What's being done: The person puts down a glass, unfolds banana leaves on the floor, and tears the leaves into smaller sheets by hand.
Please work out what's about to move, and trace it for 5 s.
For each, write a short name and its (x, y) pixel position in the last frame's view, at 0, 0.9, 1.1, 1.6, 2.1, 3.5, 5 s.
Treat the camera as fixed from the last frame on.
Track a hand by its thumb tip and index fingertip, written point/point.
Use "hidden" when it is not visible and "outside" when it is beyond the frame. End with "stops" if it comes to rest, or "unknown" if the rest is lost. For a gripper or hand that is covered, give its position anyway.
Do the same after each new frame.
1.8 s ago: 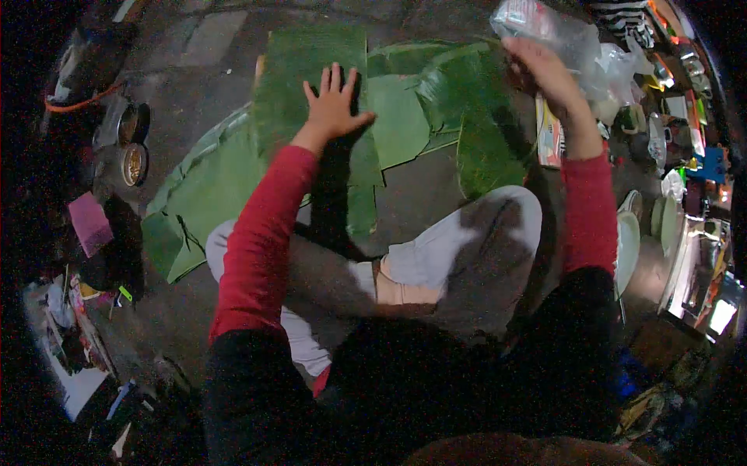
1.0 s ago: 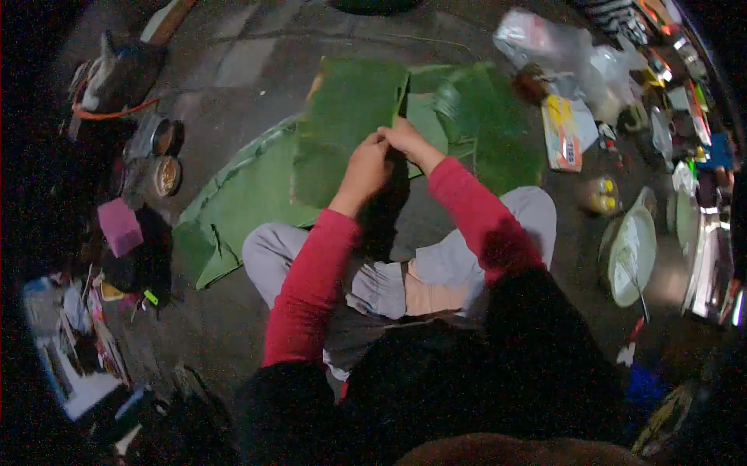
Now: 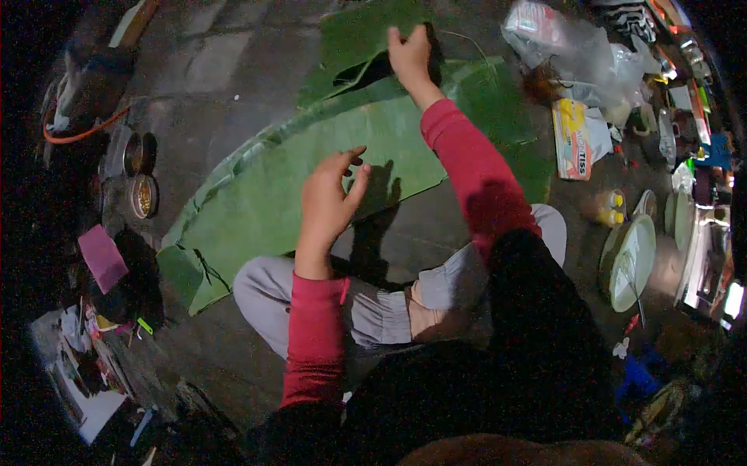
large dark green banana leaf sheet: (368, 41) (419, 42) stops
small dark green banana leaf sheet: (528, 172) (528, 172) (526, 188) (494, 163) (432, 117) (366, 142) (377, 133)
left hand: (367, 167)/(361, 152) (378, 173)/(373, 156) (383, 175)/(379, 159) (399, 172)/(386, 148) (393, 178)/(388, 167) (400, 165)/(390, 136) (329, 125)/(317, 120)
right hand: (395, 31)/(414, 32) (516, 127)/(527, 119) (521, 171)/(527, 146) (481, 91)/(480, 90) (454, 85)/(452, 77) (396, 197)/(401, 199) (449, 165)/(450, 157)

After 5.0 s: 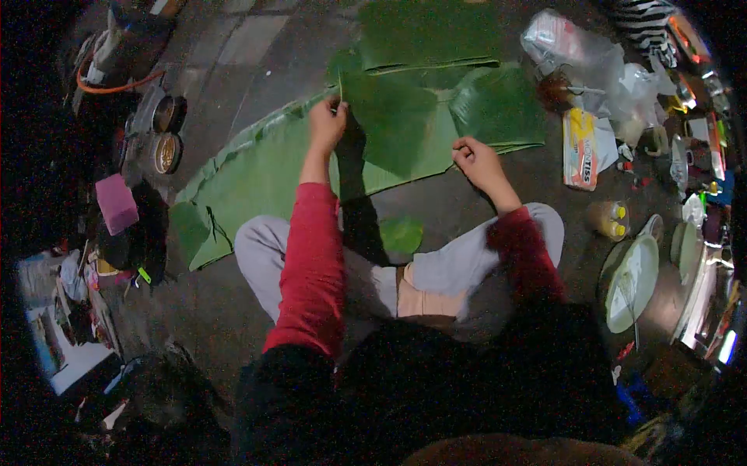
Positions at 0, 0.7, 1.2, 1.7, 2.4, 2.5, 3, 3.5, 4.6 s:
small dark green banana leaf sheet: (391, 116) (409, 24) (397, 35) stops
long pale green banana leaf: (286, 163) (286, 163) (371, 149) (344, 149) (323, 162) (289, 159) (280, 170) (287, 161) (252, 147)
pale green squarish banana leaf sheet: hidden hidden hidden hidden hidden (422, 130) (457, 141) (462, 136) (413, 141)
left hand: (349, 105)/(338, 100) (404, 21)/(405, 29) (368, 108)/(361, 91) (327, 112)/(323, 93) (352, 134)/(351, 109) (352, 134)/(351, 109) (355, 129)/(346, 104) (371, 176)/(382, 157) (321, 123)/(318, 115)
right hand: (454, 154)/(457, 147) (466, 136)/(468, 131) (465, 139)/(475, 118) (429, 120)/(440, 101) (443, 123)/(456, 119) (447, 131)/(459, 128) (487, 158)/(496, 152) (392, 160)/(388, 144) (409, 67)/(420, 66)

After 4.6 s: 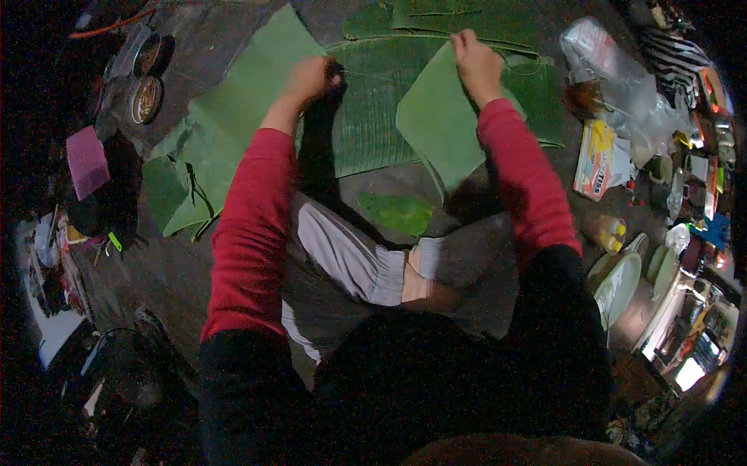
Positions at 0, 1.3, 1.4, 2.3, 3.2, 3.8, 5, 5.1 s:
long pale green banana leaf: (251, 99) (309, 114) (328, 105) (361, 124) (360, 120) (325, 93) (333, 80) (334, 79)
pale green squarish banana leaf sheet: (444, 119) (471, 12) stops
pale green rectangular banana leaf sheet: hidden hidden hidden hidden (436, 117) (449, 107) (512, 110) (512, 110)
left hand: (335, 79)/(332, 69) (437, 127)/(438, 118) (419, 106)/(418, 89) (371, 72)/(363, 60) (367, 45)/(359, 43) (309, 25)/(302, 30) (377, 76)/(378, 49) (377, 77)/(379, 50)
right hand: (452, 38)/(461, 39) (418, 68)/(436, 59) (439, 70)/(453, 62) (374, 61)/(374, 45) (376, 62)/(378, 60) (447, 33)/(455, 31) (400, 53)/(397, 41) (400, 61)/(400, 52)

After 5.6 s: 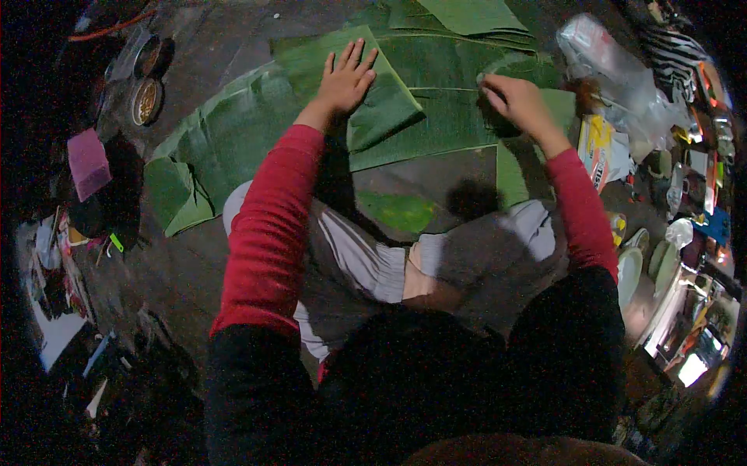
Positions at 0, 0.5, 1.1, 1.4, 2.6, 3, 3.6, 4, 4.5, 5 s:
long pale green banana leaf: (344, 84) (352, 86) (342, 81) (340, 82) (340, 99) (338, 98) (336, 82) (332, 65) outside (463, 2)
pale green rectangular banana leaf sheet: (531, 151) (535, 178) (557, 149) stops
left hand: (373, 73)/(376, 48) (369, 69)/(373, 49) (384, 108)/(368, 76) (376, 101)/(366, 85) (404, 137)/(390, 90) (397, 142)/(387, 93) (367, 99)/(352, 60) (345, 72)/(325, 40) (354, 69)/(341, 38) (364, 76)/(356, 54)
right hand: (488, 92)/(485, 80) (540, 127)/(539, 114) (434, 120)/(426, 100) (413, 126)/(418, 118) (464, 110)/(462, 100) (442, 104)/(443, 90) (382, 97)/(392, 78) (358, 62)/(363, 64) (477, 18)/(469, 17) (491, 78)/(505, 71)

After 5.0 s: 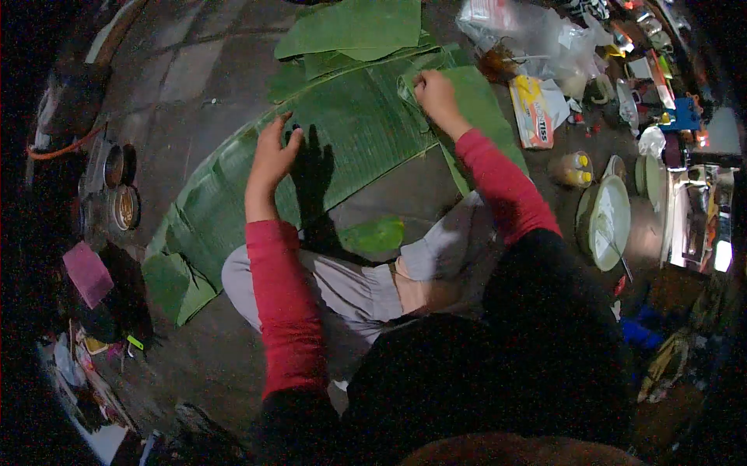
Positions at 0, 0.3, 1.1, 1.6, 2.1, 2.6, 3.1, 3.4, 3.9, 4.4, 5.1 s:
pale green rectangular banana leaf sheet: (484, 116) (484, 116) (265, 169) (303, 132) (292, 120) (298, 133) (304, 145) stops
left hand: (298, 131)/(286, 114) (307, 131)/(295, 115) (340, 122)/(325, 89) (376, 191)/(369, 179) (350, 140)/(330, 118) unknown
right hand: (408, 88)/(417, 76) (394, 89)/(404, 67) (183, 142)/(166, 130) (386, 187)/(387, 179) (370, 161)/(374, 155) (409, 120)/(411, 115) (436, 104)/(440, 103) (443, 90)/(447, 85) (374, 57)/(369, 52) (341, 69)/(337, 63) (555, 98)/(556, 94)

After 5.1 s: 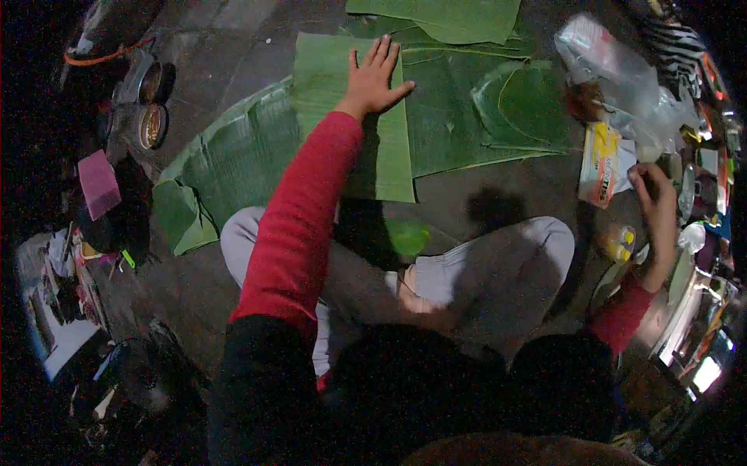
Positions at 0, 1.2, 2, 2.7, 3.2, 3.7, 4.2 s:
pale green rectangular banana leaf sheet: (354, 116) (453, 19) (445, 8) stops
long dark green banana leaf: (259, 142) (259, 142) (301, 131) (253, 128) (249, 143) (284, 138) (354, 108)
left hand: (411, 82)/(397, 42) (466, 65)/(481, 43) (332, 169)/(334, 151) (147, 211)/(134, 203) (172, 228)/(158, 220) (190, 231)/(178, 219) (279, 97)/(279, 77)
right hand: (635, 173)/(637, 168) (488, 142)/(501, 123) (447, 166)/(441, 140) (393, 174)/(380, 144) (310, 154)/(311, 129) (437, 91)/(449, 81) (486, 82)/(497, 100)

